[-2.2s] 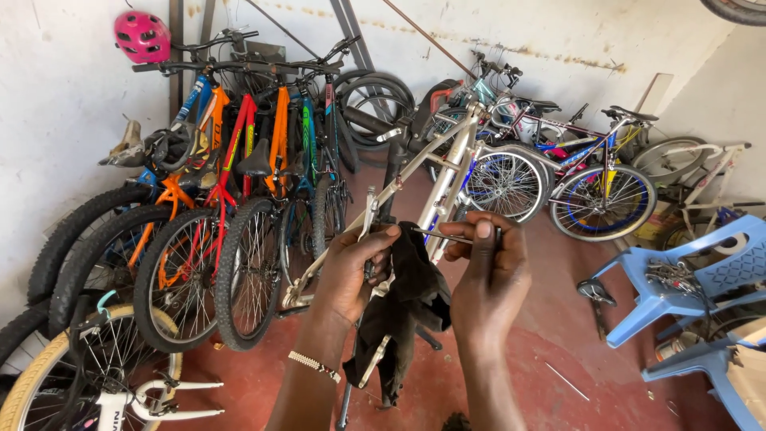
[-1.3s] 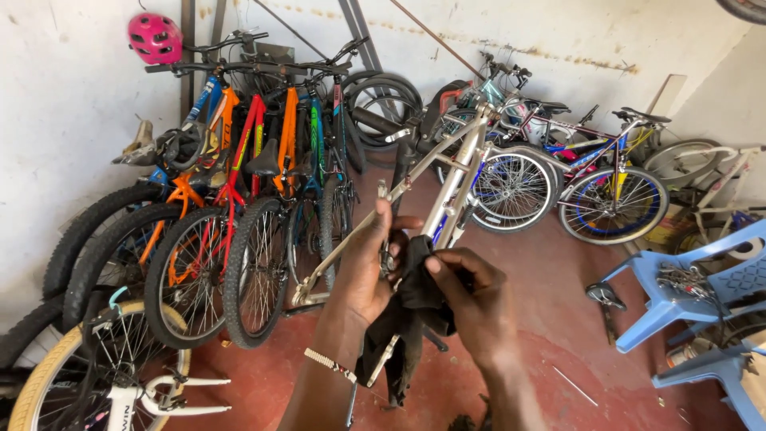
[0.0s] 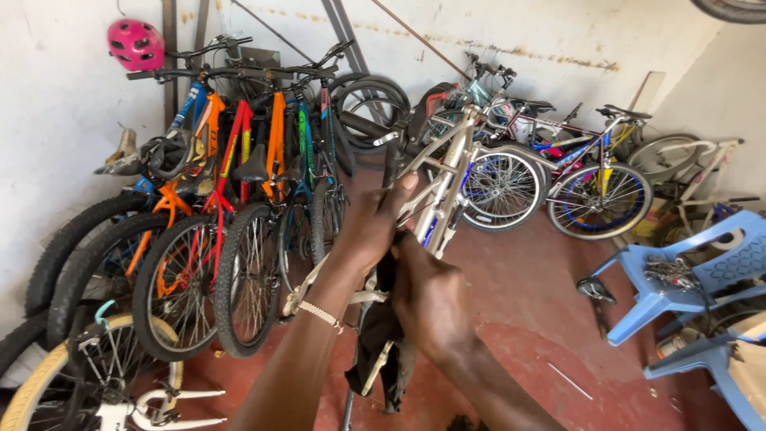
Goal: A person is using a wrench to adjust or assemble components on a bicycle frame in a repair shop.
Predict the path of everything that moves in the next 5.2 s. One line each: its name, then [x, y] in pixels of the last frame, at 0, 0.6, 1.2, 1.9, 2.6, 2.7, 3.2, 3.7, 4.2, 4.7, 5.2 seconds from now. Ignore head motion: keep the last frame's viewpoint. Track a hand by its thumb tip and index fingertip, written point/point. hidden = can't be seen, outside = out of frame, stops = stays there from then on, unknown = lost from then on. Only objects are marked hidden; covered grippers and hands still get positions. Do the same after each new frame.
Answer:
black rag: [383, 335] [389, 337] [377, 343] [391, 314] [391, 319] [390, 322] [395, 327] [395, 330] [399, 328] [406, 333] [413, 344]
silver brake arm: hidden [401, 181] [387, 192] [371, 206] [363, 218] [363, 225] [359, 231] [366, 229] [374, 253] [377, 234] [384, 230]
silver brake arm: hidden hidden hidden hidden [402, 220] [403, 221] [392, 232] [395, 232] [358, 279] [381, 271] [370, 276]
left hand: [413, 181]/[407, 230] [410, 184]/[412, 221] [376, 200]/[390, 232] [395, 222]/[399, 209] [379, 222]/[378, 225] [383, 228]/[388, 238] [375, 248]/[381, 250] [383, 247]/[384, 262] [392, 225]/[393, 248] [405, 260]/[403, 248] [413, 253]/[409, 246]
right hand: [408, 266]/[398, 251] [404, 246]/[403, 253] [387, 263]/[401, 235] [424, 247]/[415, 259] [426, 229]/[426, 243] [422, 229]/[427, 241] [424, 240]/[418, 252] [420, 250]/[414, 258] [415, 254]/[409, 254] [431, 259]/[429, 275] [433, 264]/[427, 279]

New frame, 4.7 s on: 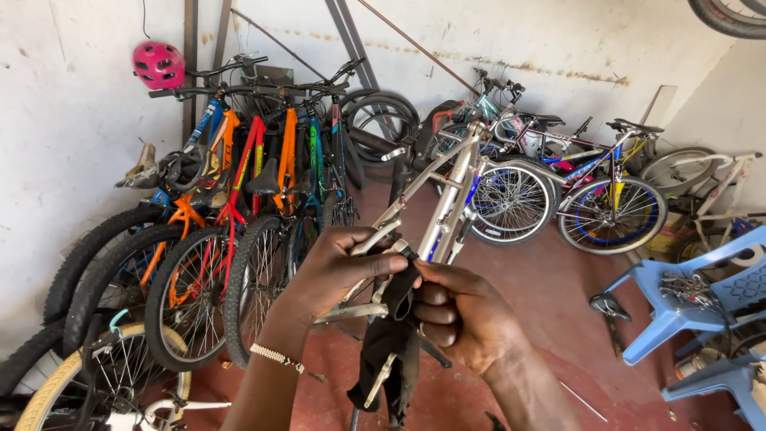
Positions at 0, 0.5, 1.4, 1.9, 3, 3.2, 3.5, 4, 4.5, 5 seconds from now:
silver brake arm: [373, 242] [380, 238] [396, 246] [348, 226] [402, 236] [403, 242] [408, 246] [390, 240] [390, 258] [393, 259]
silver brake arm: [377, 278] [367, 282] [391, 297] [333, 267] [388, 294] [396, 297] [400, 300] [418, 274] [436, 283] [440, 273]
hex key wrench: hidden hidden hidden hidden [471, 247] [460, 251] [463, 255] [480, 266] [478, 275] hidden
left hand: [400, 267]/[399, 256] [408, 260]/[406, 254] [421, 246]/[416, 273] [376, 218]/[380, 229] [405, 231]/[421, 251] [407, 239]/[435, 236] [413, 254]/[425, 248] [397, 241]/[402, 248] [414, 268]/[421, 263] [414, 272]/[424, 256]
right hand: [427, 266]/[424, 282] [427, 271]/[422, 286] [433, 265]/[439, 270] [452, 276]/[442, 297] [455, 247]/[459, 275] [432, 255]/[424, 254] [438, 261]/[428, 253] [446, 271]/[444, 245] [428, 279]/[435, 253] [429, 281]/[435, 247]

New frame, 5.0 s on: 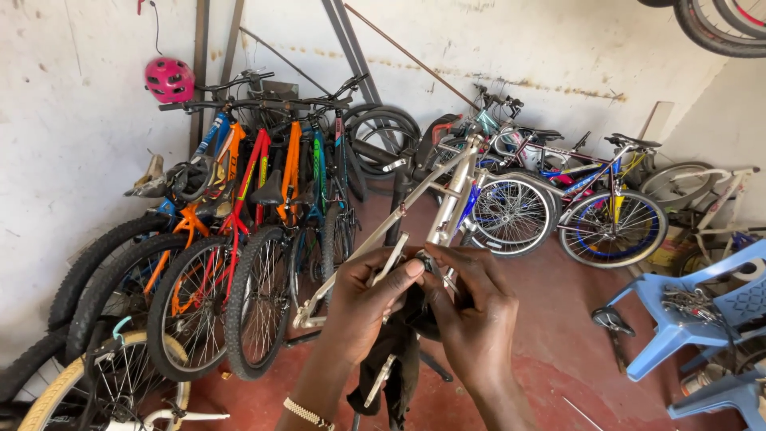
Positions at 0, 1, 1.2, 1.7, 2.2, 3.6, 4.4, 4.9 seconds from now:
silver brake arm: [391, 259] [383, 249] [380, 248] [374, 249] [376, 252] [407, 221] [354, 187] [386, 200]
silver brake arm: [436, 272] [424, 281] [422, 279] [426, 264] [434, 255] [452, 219] [436, 210] [426, 204]
hex key wrench: hidden hidden hidden hidden [509, 252] hidden [451, 197] [434, 189]
left hand: [411, 270]/[421, 257] [399, 256]/[400, 264] [402, 260]/[403, 263] [398, 263]/[401, 254] [398, 259]/[405, 238] [424, 228]/[419, 242] [365, 194]/[362, 211] [391, 208]/[405, 217]
right hand: [425, 279]/[431, 247] [426, 301]/[425, 284] [429, 298]/[427, 286] [434, 287]/[437, 264] [467, 241]/[450, 240] [462, 209]/[457, 216] [439, 201]/[433, 215] [427, 198]/[430, 208]

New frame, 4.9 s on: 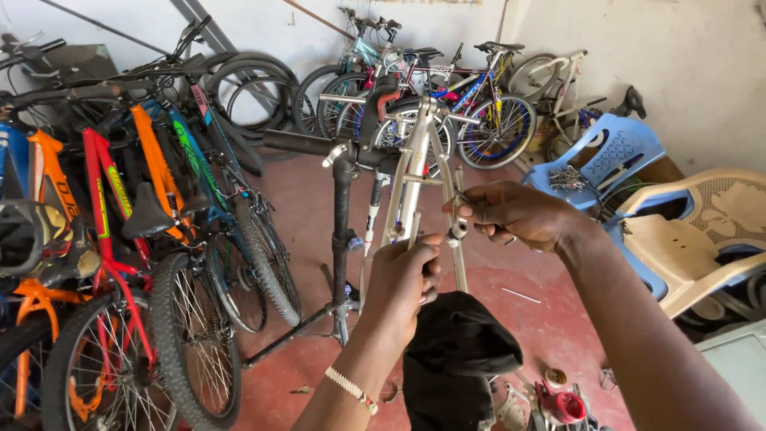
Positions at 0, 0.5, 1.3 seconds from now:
left hand: [435, 248]/[441, 246] [445, 256]/[448, 247] [447, 260]/[447, 245]

